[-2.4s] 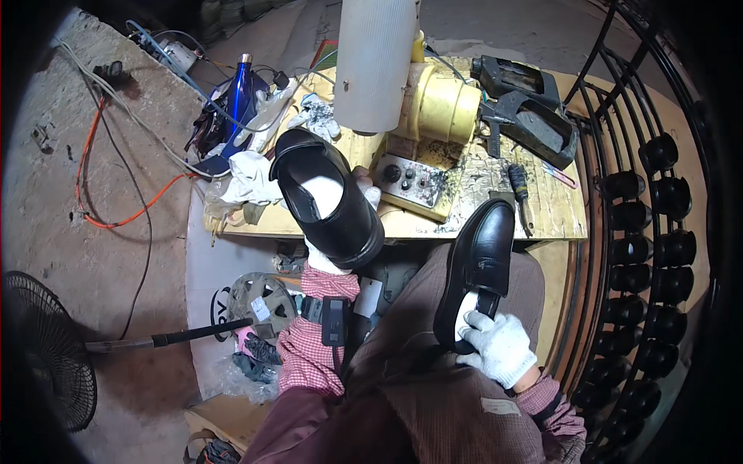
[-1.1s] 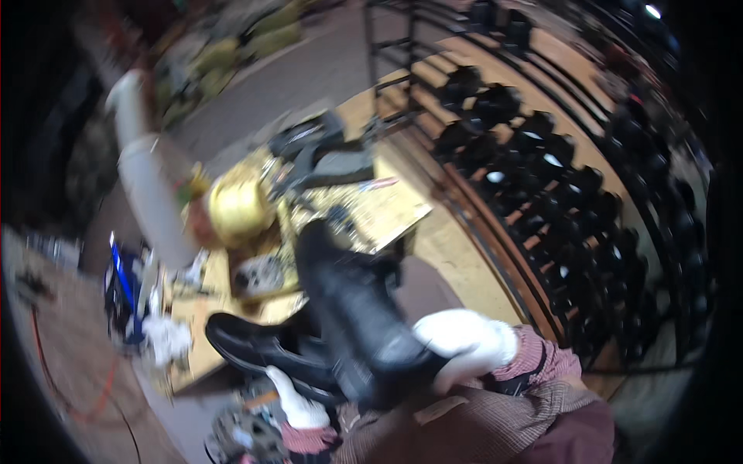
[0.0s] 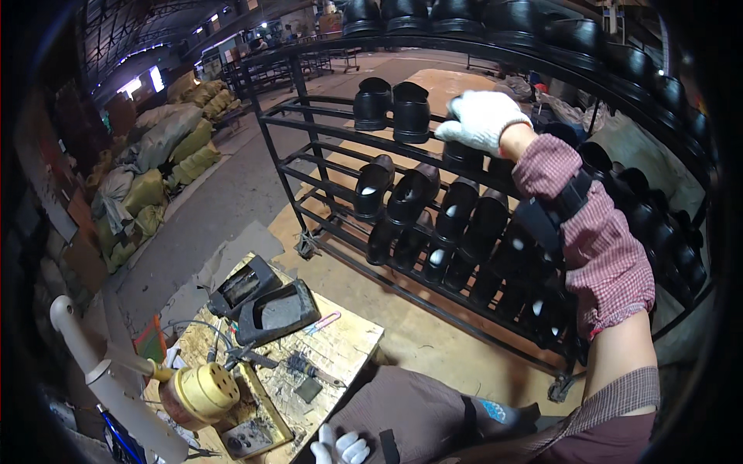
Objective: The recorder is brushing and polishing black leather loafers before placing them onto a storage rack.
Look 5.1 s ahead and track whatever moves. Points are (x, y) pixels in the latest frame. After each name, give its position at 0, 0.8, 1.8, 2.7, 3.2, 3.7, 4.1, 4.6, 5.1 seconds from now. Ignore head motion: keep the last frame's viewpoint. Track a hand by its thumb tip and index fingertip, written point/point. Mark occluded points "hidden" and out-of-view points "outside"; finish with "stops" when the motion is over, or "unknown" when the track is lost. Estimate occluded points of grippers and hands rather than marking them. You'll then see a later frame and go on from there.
black leather loafer: (463, 151) (468, 115) hidden hidden hidden hidden hidden hidden hidden
black leather loafer: (503, 169) (511, 128) hidden hidden hidden hidden hidden hidden hidden
black leather loafer: (371, 104) (374, 99) outside outside outside outside outside outside outside
black leather loafer: (411, 111) (416, 97) (354, 453) (381, 449) stops
small polish brush with wooden handle: (311, 370) (311, 370) (311, 370) (312, 363) (307, 360) (340, 428) (361, 453) (340, 444) (322, 354)
left hand: (318, 442)/(336, 429) (322, 430)/(344, 417) outside/(227, 462) outside/(227, 453) outside outside/(340, 463) outside/(348, 463) outside/(346, 457) outside
right hand: (442, 127)/(453, 101) (367, 123)/(388, 120) outside/(380, 463) (340, 372)/(323, 348) (336, 366)/(332, 355) (366, 416)/(360, 408) (392, 437)/(378, 435) (366, 434)/(362, 422) (345, 353)/(344, 347)

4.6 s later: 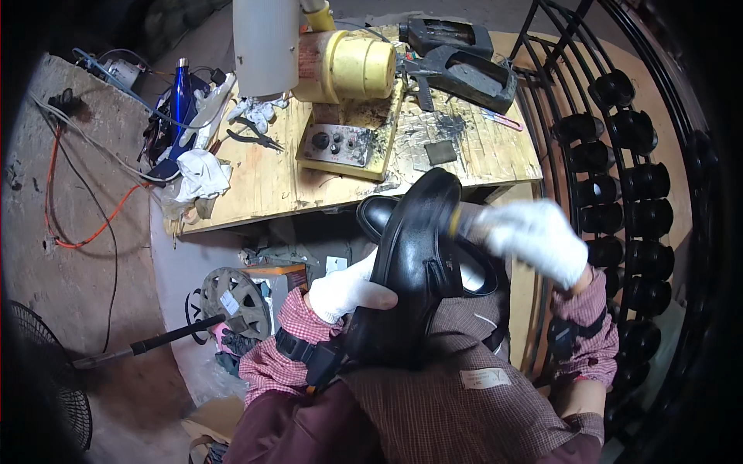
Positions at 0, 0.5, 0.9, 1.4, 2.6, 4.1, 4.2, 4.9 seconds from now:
black leather loafer: (409, 267) (394, 257) (307, 207) (270, 152) (415, 166) stops
black leather loafer: (462, 261) (462, 261) (462, 261) (429, 244) (390, 208) (276, 157) (274, 153) (262, 157)
small polish brush with wooden handle: (455, 220) (493, 137) (463, 143) stops
left hand: (389, 305)/(411, 243) (366, 296)/(394, 248) (262, 229)/(357, 206) (254, 164)/(302, 139) (325, 239)/(370, 199) (282, 157)/(314, 138) (281, 154)/(314, 135) (225, 168)/(254, 138)
right hand: (484, 236)/(480, 223) (510, 157)/(507, 154) (483, 187)/(499, 154) (484, 263)/(477, 242) (430, 266)/(425, 231) (470, 174)/(478, 141) stops

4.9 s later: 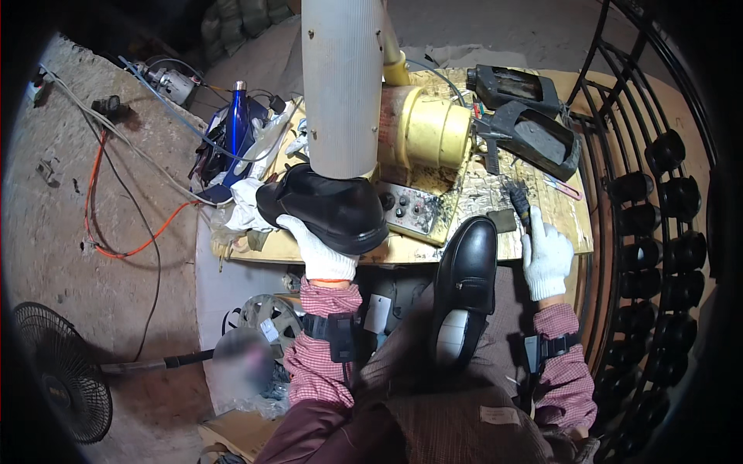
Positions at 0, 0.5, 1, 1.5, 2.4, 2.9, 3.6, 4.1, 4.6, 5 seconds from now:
black leather loafer: (464, 293) (464, 283) (584, 272) hidden hidden hidden hidden hidden hidden hidden
black leather loafer: (324, 209) (336, 284) (539, 319) hidden hidden hidden hidden hidden hidden hidden
black leather loafer: hidden hidden hidden hidden hidden hidden (380, 291) (362, 218) (369, 256) (352, 230)
left hand: (283, 212)/(315, 183) (288, 276)/(325, 249) (545, 194)/(578, 190) (497, 243)/(507, 240) (513, 297)/(532, 258) (536, 357)/(550, 306) (314, 298)/(383, 258) (303, 214)/(351, 190) (330, 254)/(388, 235) (342, 227)/(369, 203)
right hand: (526, 238)/(538, 206) (447, 371)/(460, 347) (488, 430)/(501, 398) unknown

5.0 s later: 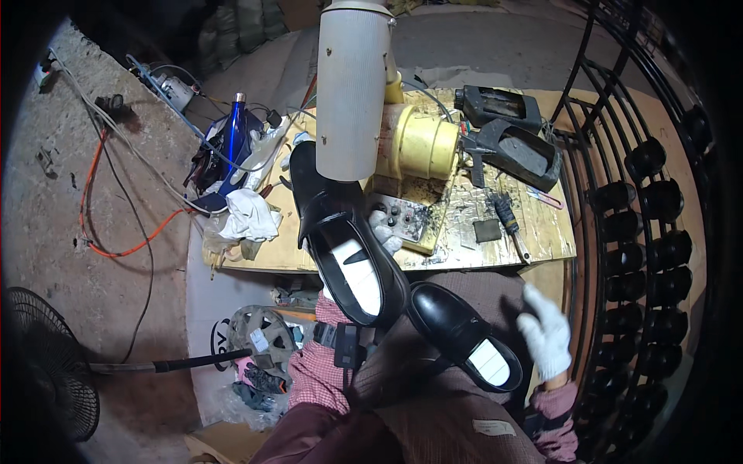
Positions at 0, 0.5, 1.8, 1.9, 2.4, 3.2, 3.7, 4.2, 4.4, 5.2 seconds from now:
black leather loafer: (346, 238) (374, 295) (429, 318) (412, 306) (423, 308) (454, 296) stops
black leather loafer: (464, 336) (464, 336) (464, 336) (464, 336) (518, 326) (379, 262) (336, 234) (355, 257) (347, 238) (328, 219)
small polish brush with wooden handle: (509, 222) (521, 216) (521, 233) stops
left hand: (337, 234)/(362, 213) (324, 281)/(406, 287) (369, 312)/(435, 307) (352, 305)/(423, 299) (371, 304)/(421, 297) (330, 256)/(389, 242) (287, 231)/(332, 208) (356, 250)/(387, 234) (345, 232)/(379, 217) (320, 214)/(330, 190)
right hand: (519, 318)/(528, 287) (520, 238)/(523, 214) (524, 247)/(534, 220) (520, 261)/(532, 231) (536, 347)/(533, 333) (514, 335)/(520, 306) (523, 340)/(530, 315) (509, 352)/(514, 325) (519, 336)/(534, 304) (521, 257)/(534, 221)

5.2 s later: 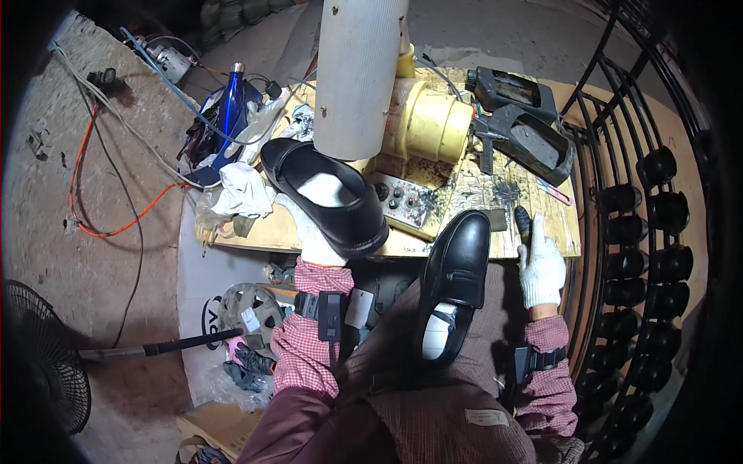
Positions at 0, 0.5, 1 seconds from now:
black leather loafer: (325, 197) (379, 308) (449, 347)
small polish brush with wooden handle: (524, 231) (525, 279) (508, 278)
left hand: (317, 192)/(329, 166) (325, 276)/(400, 286) (376, 315)/(449, 321)
right hand: (524, 250)/(540, 215) (524, 296)/(536, 263) (490, 312)/(501, 267)

